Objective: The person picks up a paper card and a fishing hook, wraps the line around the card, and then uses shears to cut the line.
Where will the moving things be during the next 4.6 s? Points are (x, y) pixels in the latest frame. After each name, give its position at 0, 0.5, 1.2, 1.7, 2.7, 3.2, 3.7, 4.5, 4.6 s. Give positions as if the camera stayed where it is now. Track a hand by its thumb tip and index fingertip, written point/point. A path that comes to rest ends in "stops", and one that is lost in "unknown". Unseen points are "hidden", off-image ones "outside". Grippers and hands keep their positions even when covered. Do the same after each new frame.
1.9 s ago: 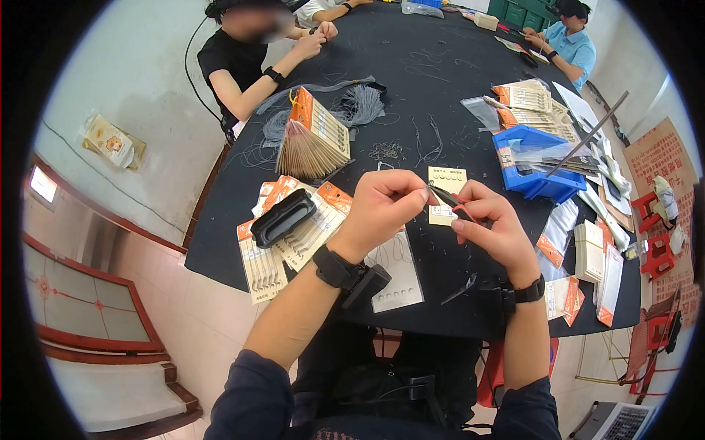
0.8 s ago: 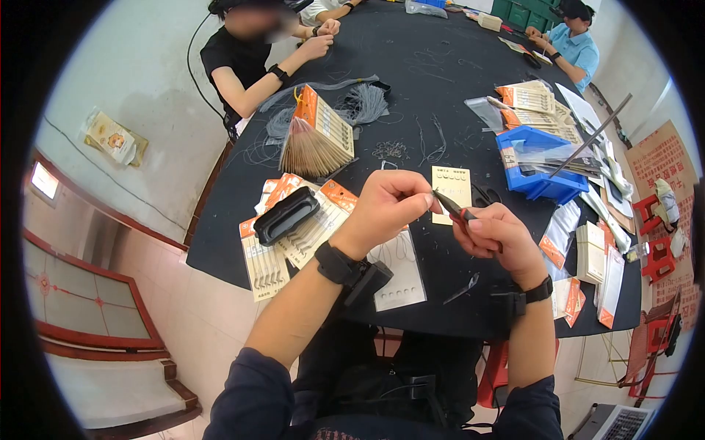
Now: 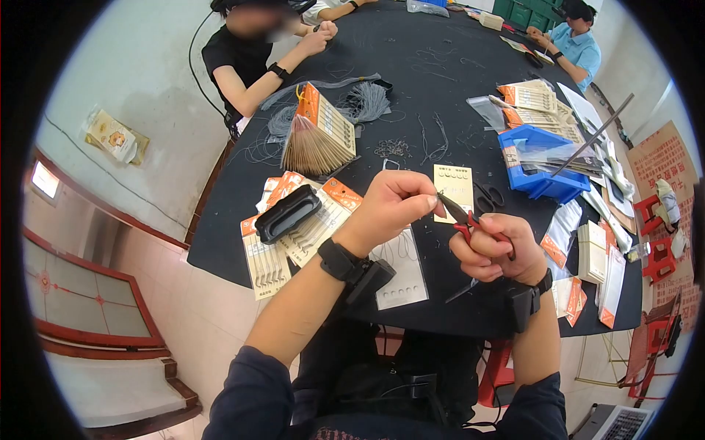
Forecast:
red-handled pliers: (466, 221) (466, 222) (461, 209) (491, 178) (427, 225) (438, 235) stops
fishing hook with line: (438, 195) (439, 193) (435, 182) (436, 183) (430, 181) (445, 207) stops
left hand: (430, 202)/(433, 209) (430, 199)/(435, 208) (428, 190)/(436, 201) (426, 192)/(432, 202) (422, 187)/(430, 197) (436, 210)/(440, 221) (435, 217)/(438, 227) stops
right hand: (486, 213)/(512, 250) (481, 207)/(510, 246) (487, 204)/(502, 250) (513, 192)/(513, 241) (436, 254)/(455, 247) (455, 215)/(461, 197) (455, 218)/(457, 205) (461, 215)/(464, 203) (460, 213)/(463, 200)

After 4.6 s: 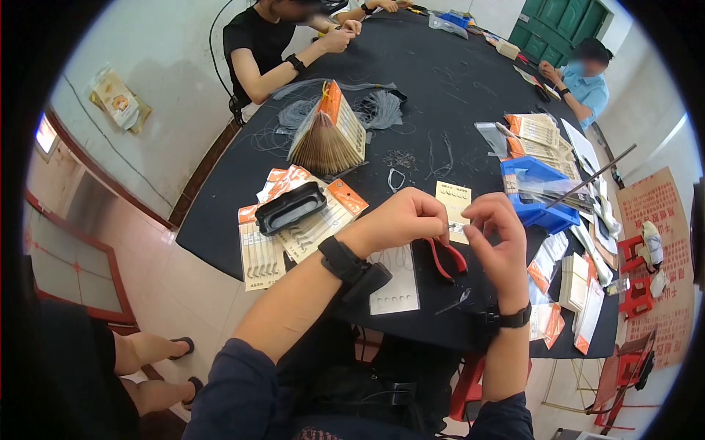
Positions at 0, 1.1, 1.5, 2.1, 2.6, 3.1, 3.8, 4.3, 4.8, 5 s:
black shears: hidden hidden hidden hidden hidden hidden (483, 218) (513, 205) stops
fishing hook with line: (451, 227) (456, 227) (453, 230) (452, 230) (452, 228) (449, 225) (441, 197) (442, 204) (449, 218) (449, 216)
left hand: (440, 231)/(442, 240) (451, 229)/(449, 242) (444, 235)/(444, 244) (444, 231)/(445, 239) (444, 230)/(444, 240) (440, 228)/(441, 238) (432, 202)/(438, 212) (434, 205)/(437, 213) (437, 220)/(440, 227) (438, 218)/(441, 225)
right hand: (463, 231)/(468, 220) (463, 229)/(468, 223) (459, 233)/(465, 227) (455, 236)/(463, 224) (459, 233)/(462, 224) (475, 222)/(479, 219) (487, 229)/(498, 228) (489, 210)/(489, 199) (484, 207)/(489, 200) (495, 205)/(493, 197)

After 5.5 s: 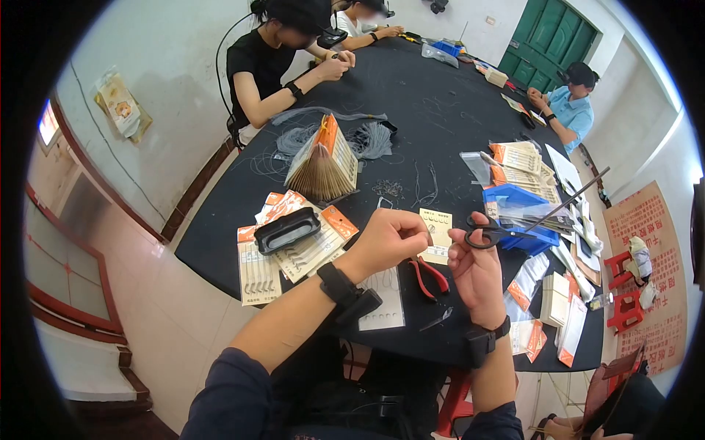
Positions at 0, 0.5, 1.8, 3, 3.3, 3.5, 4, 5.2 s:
black shears: (496, 232) (491, 238) (493, 245) (487, 246) (489, 241) (494, 235) (487, 225) (448, 249)
fishing hook with line: (430, 234) (427, 227) (435, 240) (433, 247) (433, 249) (433, 246) (428, 230) (428, 231)
left hand: (422, 238)/(424, 245) (420, 231)/(421, 239) (426, 247)/(424, 253) (425, 254)/(424, 258) (424, 257)/(421, 262) (424, 252)/(423, 259) (420, 235)/(421, 246) (418, 237)/(417, 246)
right hand: (479, 232)/(472, 218) (463, 236)/(462, 222) (440, 247)/(468, 229) (437, 247)/(460, 231) (441, 246)/(464, 228) (470, 239)/(473, 220) (478, 226)/(471, 222) (457, 274)/(464, 268)

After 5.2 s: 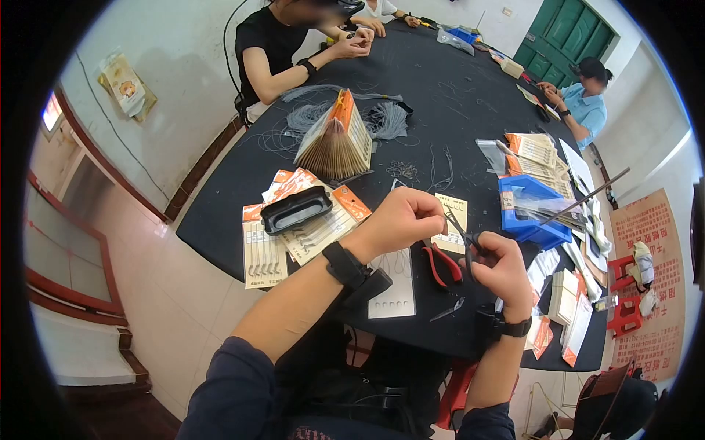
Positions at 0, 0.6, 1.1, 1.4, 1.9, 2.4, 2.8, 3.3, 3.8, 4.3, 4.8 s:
black shears: (465, 238) (465, 240) (463, 240) (464, 240) (463, 239) (463, 239) (463, 238) (483, 229) (484, 230) (465, 240) (462, 240)
right hand: (472, 264)/(479, 258) (466, 265)/(475, 265) (461, 266)/(471, 267) (461, 266)/(470, 267) (462, 266)/(469, 268) (462, 264)/(468, 267) (463, 262)/(470, 266) (471, 247)/(477, 249) (465, 253)/(479, 240) (470, 262)/(479, 257) (468, 264)/(478, 257)

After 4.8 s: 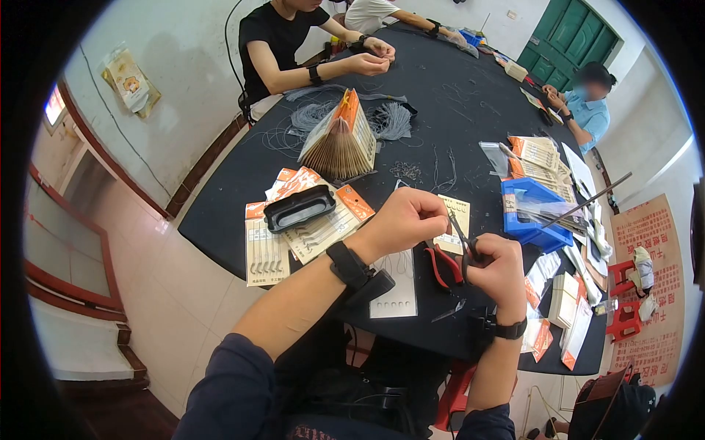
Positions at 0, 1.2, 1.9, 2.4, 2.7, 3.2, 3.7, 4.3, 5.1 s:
black shears: (465, 241) (464, 242) (491, 226) (471, 239) (466, 241) stops
right hand: (470, 265)/(480, 259) (470, 266)/(482, 261) (473, 242)/(478, 243) (469, 256)/(481, 252) (471, 261)/(480, 256) (471, 266)/(479, 259) (462, 263)/(479, 261) stops

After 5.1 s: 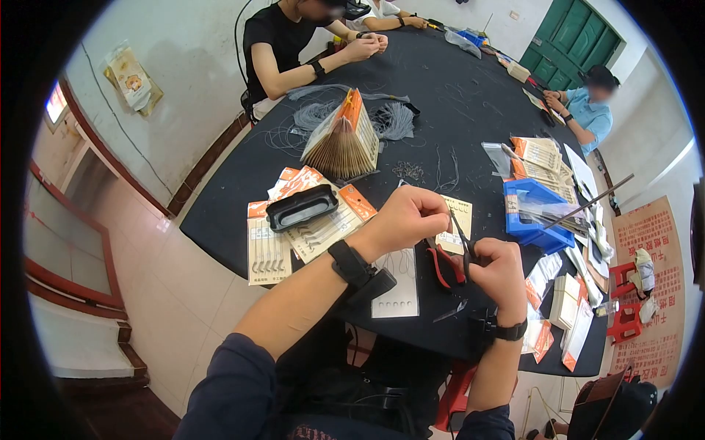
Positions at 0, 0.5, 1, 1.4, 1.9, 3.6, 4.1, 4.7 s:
black shears: (465, 242) (464, 239) (465, 238) (502, 229) (497, 231) (469, 244) stops
right hand: (461, 260)/(481, 263) (462, 257)/(479, 261) (466, 252)/(484, 260) (492, 228)/(500, 252) (474, 242)/(486, 231) (470, 263)/(486, 261) stops

